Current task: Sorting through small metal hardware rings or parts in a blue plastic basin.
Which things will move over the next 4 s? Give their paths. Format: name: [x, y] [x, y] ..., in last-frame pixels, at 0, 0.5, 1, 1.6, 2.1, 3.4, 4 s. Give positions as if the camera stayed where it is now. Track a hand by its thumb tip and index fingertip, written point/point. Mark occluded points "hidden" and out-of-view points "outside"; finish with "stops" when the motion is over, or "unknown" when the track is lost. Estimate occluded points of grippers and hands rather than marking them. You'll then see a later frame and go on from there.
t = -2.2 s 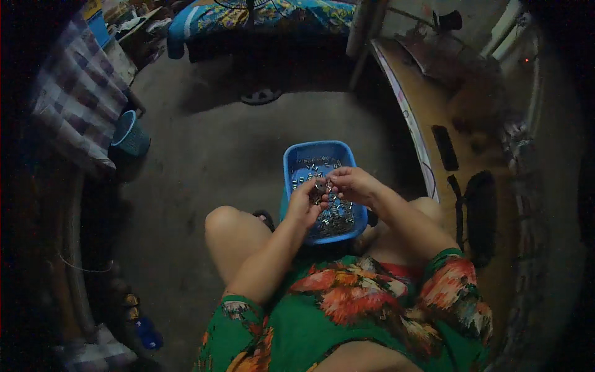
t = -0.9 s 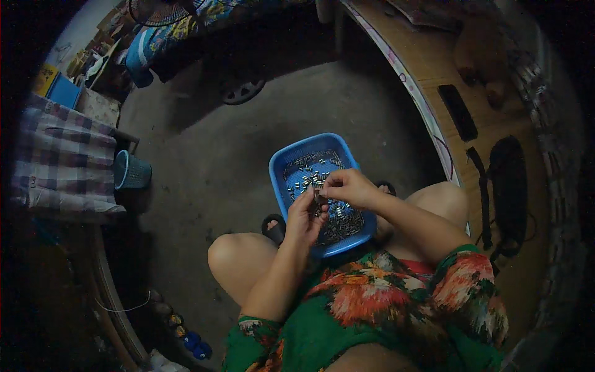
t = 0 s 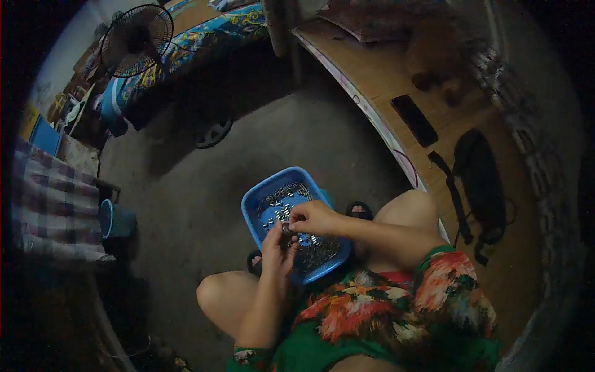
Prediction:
right hand: [292, 227]/[294, 223] [293, 224]/[291, 219] [291, 222]/[288, 220] [290, 226]/[289, 221] [291, 232]/[287, 225] [296, 215]/[293, 212] [295, 220]/[292, 218]

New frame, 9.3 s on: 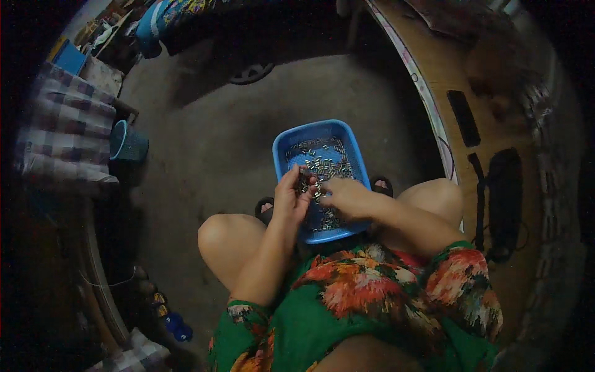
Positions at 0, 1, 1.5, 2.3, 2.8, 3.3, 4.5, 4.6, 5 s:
small round metal part: [304, 173] [305, 178] [312, 178] stops
left hand: [294, 167]/[304, 169] [294, 171]/[306, 172] [302, 172]/[312, 174] [306, 173]/[317, 175] [300, 171]/[309, 173] [299, 171]/[308, 174] [304, 171]/[312, 176] stops
right hand: [337, 208]/[324, 201] [325, 174]/[319, 171] [321, 172]/[320, 172] [318, 179]/[316, 174] [319, 178]/[316, 173] [325, 171]/[321, 173] [320, 175]/[321, 176] stops

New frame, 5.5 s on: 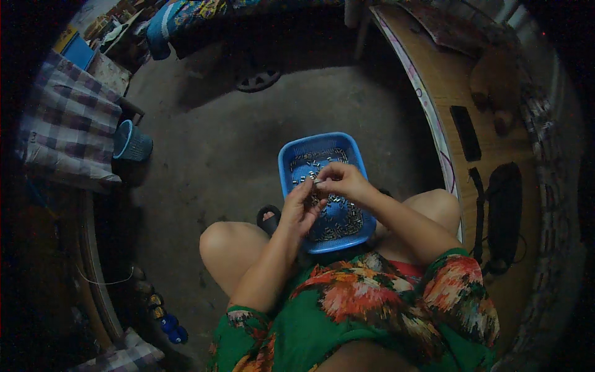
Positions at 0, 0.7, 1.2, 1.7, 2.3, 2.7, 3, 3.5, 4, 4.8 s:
right hand: [321, 186]/[319, 180] [322, 179]/[319, 175] [331, 176]/[327, 173] [326, 182]/[322, 181] [321, 187]/[322, 186] [320, 191]/[320, 185] [321, 186]/[322, 179] [322, 184]/[320, 183] [327, 183]/[322, 179] [326, 182]/[327, 183]

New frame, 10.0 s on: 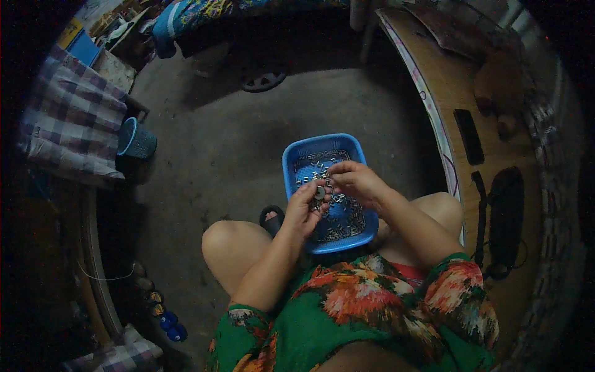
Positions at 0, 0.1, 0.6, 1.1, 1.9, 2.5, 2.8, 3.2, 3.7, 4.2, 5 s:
right hand: [333, 181]/[330, 175] [337, 178]/[334, 171] [341, 180]/[335, 178] [330, 182]/[329, 183] [328, 189]/[324, 184] [327, 190]/[324, 187] [328, 193]/[325, 185] [330, 196]/[327, 189] [331, 190]/[325, 182] [327, 190]/[323, 188] [340, 175]/[334, 167]

